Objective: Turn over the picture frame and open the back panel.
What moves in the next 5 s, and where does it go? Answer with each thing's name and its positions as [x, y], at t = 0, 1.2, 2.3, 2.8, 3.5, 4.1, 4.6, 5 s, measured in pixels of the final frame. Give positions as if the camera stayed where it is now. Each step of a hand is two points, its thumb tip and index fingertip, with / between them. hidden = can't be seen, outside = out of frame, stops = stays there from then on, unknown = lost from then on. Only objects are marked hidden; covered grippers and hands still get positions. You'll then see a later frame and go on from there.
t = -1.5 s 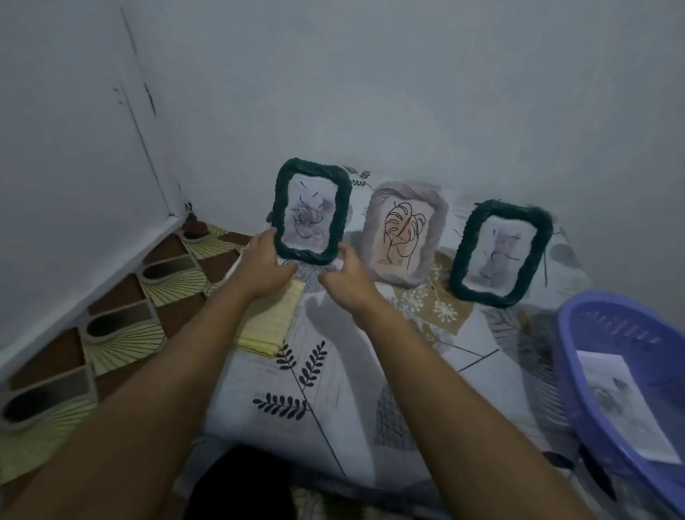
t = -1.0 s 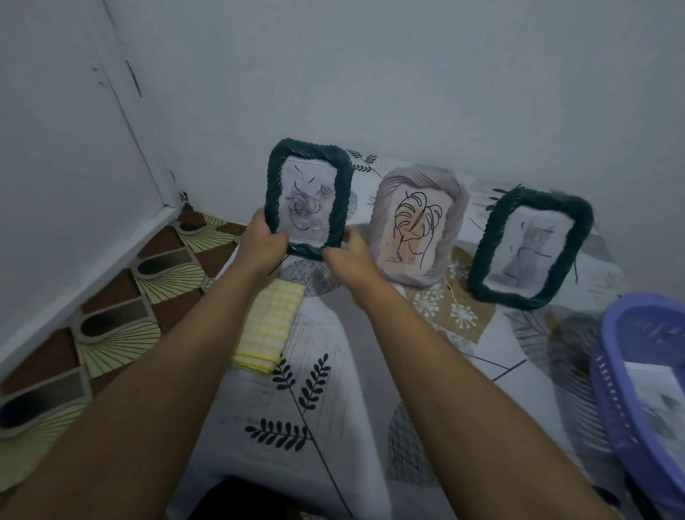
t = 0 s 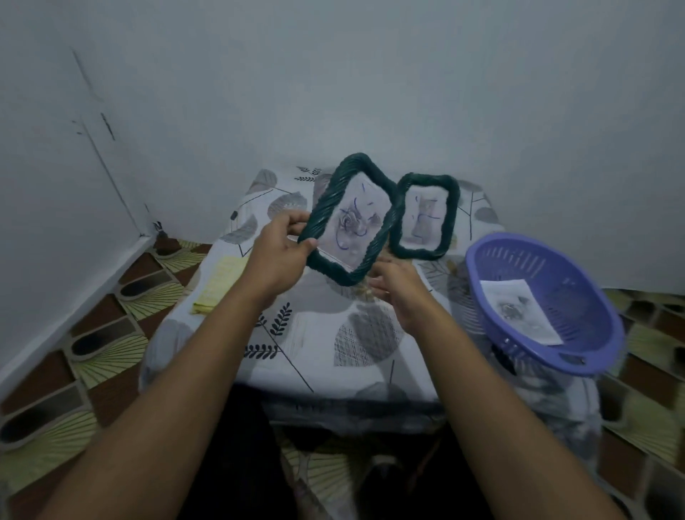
green picture frame: [353, 220] [380, 264] [367, 286] [361, 318] stops
brown cardboard back panel: hidden [379, 262] [366, 287] [360, 317] stops
left hand: [311, 237]/[312, 217] [317, 248]/[328, 237] [356, 294]/[331, 274] [353, 321]/[325, 304] [354, 322]/[327, 286] [339, 279]/[337, 274] [343, 271]/[339, 279] [350, 299]/[335, 278]
right hand: [369, 273]/[360, 263] [419, 268]/[408, 281] [371, 293]/[400, 280] [369, 322]/[394, 307] [368, 319]/[377, 288] stops

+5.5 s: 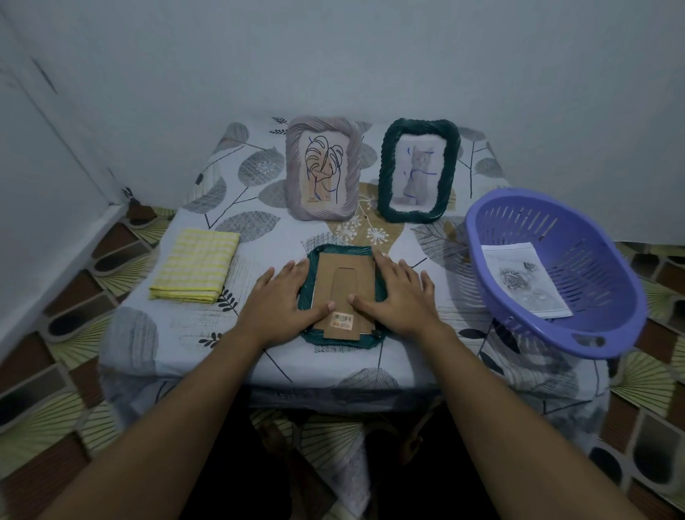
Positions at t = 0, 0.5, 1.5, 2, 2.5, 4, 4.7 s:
left hand: [331, 302]/[308, 256] [332, 301]/[308, 256] [331, 302]/[308, 256] [316, 287]/[310, 280] [319, 347]/[311, 324] [334, 291]/[303, 259] [334, 290]/[303, 259]
right hand: [352, 294]/[374, 250] [374, 248]/[383, 259] [358, 287]/[365, 257] [357, 294]/[356, 268] [358, 293]/[357, 270] [356, 294]/[356, 269] [369, 327]/[390, 291]

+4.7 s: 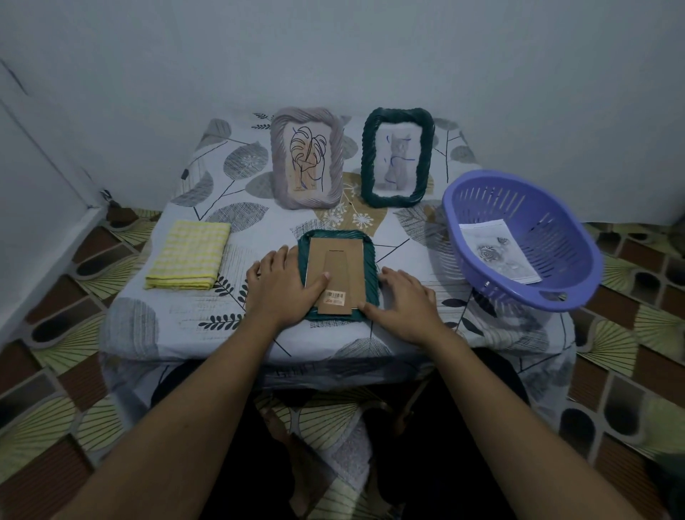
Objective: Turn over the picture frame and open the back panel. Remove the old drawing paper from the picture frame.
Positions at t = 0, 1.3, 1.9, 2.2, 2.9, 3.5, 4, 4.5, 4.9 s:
green picture frame: [337, 276] [336, 276] [344, 275] [367, 273] stops
brown cardboard back panel: [335, 276] [335, 276] [342, 273] [363, 271] [364, 266] [331, 246] [274, 273] [278, 275] [270, 274]
drawing paper with purple sketch: hidden hidden hidden hidden hidden [359, 277] [359, 277] [359, 277] [370, 269]
left hand: [325, 270]/[294, 245] [327, 272]/[300, 257] [322, 266]/[318, 269] [338, 266]/[339, 268] [334, 260]/[336, 266] [317, 250]/[302, 247] [268, 282]/[246, 271] [266, 282]/[260, 284] [344, 267]/[342, 259]
right hand: [360, 302]/[378, 269] [362, 293]/[364, 271] [371, 282]/[368, 270] [390, 277]/[387, 271] [393, 265]/[391, 260] [359, 251]/[359, 244] [302, 278]/[303, 268] [319, 286]/[311, 264] [397, 271]/[389, 256]

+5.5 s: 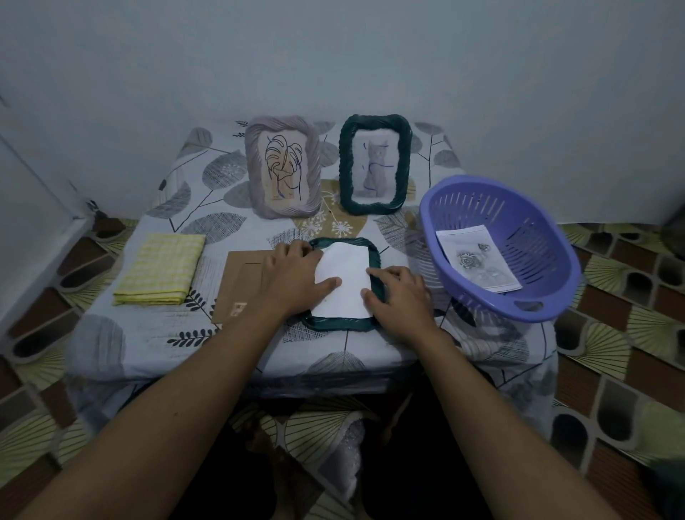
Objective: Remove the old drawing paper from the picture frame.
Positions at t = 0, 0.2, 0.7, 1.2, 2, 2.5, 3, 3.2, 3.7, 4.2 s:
drawing paper with purple sketch: [341, 280] [345, 278] [360, 258] [411, 263] [440, 282] [434, 284] stops
drawing paper with gray sketch: [477, 258] [477, 258] [477, 258] [477, 258] [477, 258] [477, 258] [466, 246] [467, 246] [467, 246] [390, 222]
left hand: [339, 276]/[321, 250] [338, 262]/[333, 245] [333, 247]/[321, 213] [380, 263]/[381, 244] [406, 264]/[417, 264] [423, 235]/[430, 247] [424, 247]/[423, 255] [425, 247]/[424, 255] [430, 244]/[424, 253] [353, 248]/[357, 246]
right hand: [365, 288]/[369, 268] [365, 290]/[370, 268] [404, 253]/[393, 238] [445, 263]/[446, 243] [434, 257]/[438, 240] [469, 252]/[465, 259] [462, 277]/[469, 268] [465, 265]/[475, 262] [467, 252]/[475, 261] [398, 232]/[399, 231]

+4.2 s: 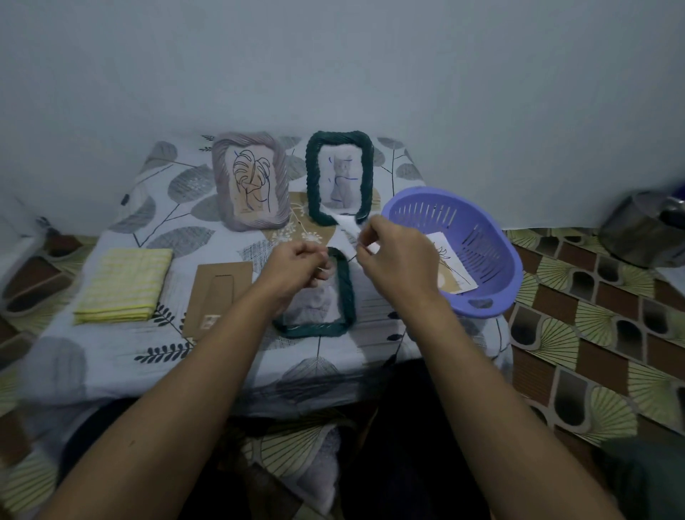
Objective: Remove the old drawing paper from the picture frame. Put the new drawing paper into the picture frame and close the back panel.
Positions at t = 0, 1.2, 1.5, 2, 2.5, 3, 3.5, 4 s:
brown cardboard back panel: [218, 297] [218, 297] [218, 297] [218, 297] [218, 297] [225, 298] [219, 297] [250, 261]
drawing paper with gray sketch: [353, 231] [308, 294] [308, 292] [310, 288] stops
left hand: [322, 257]/[326, 254] [293, 281]/[286, 268] [292, 277]/[287, 264] [293, 272]/[285, 261] [291, 270]/[283, 260] [219, 286]/[213, 278] [196, 298]/[190, 295] [212, 261]/[209, 249]
right hand: [362, 240]/[364, 239] [327, 292]/[338, 278] [331, 292]/[333, 272] [333, 292]/[335, 271] [330, 289]/[335, 266] [260, 298]/[251, 284] [229, 311]/[223, 301] [278, 272]/[282, 250]

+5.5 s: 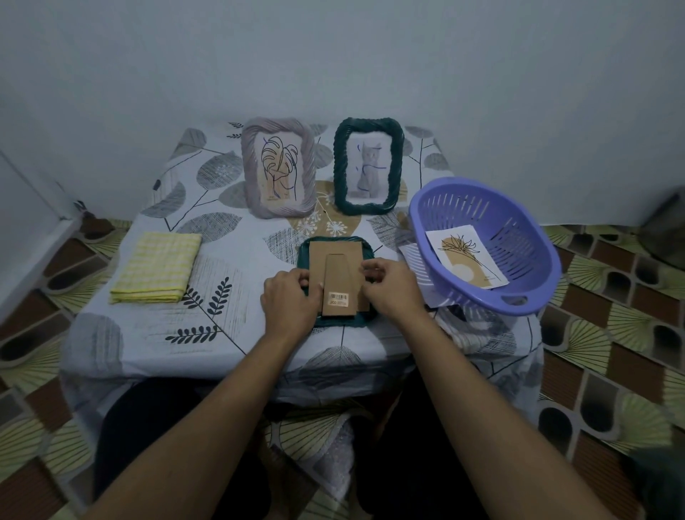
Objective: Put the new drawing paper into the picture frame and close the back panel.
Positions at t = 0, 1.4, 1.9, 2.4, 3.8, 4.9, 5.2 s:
left hand: [319, 279]/[311, 275] [312, 292]/[304, 287] [317, 294]/[306, 281] [313, 266]/[302, 260] [313, 288]/[308, 276] [316, 245]/[314, 235] [313, 244]/[311, 237]
right hand: [366, 283]/[363, 264] [362, 286]/[369, 281] [357, 286]/[370, 281] [358, 267]/[364, 255] [353, 263]/[364, 248] [332, 272]/[340, 251] [332, 271]/[340, 250]

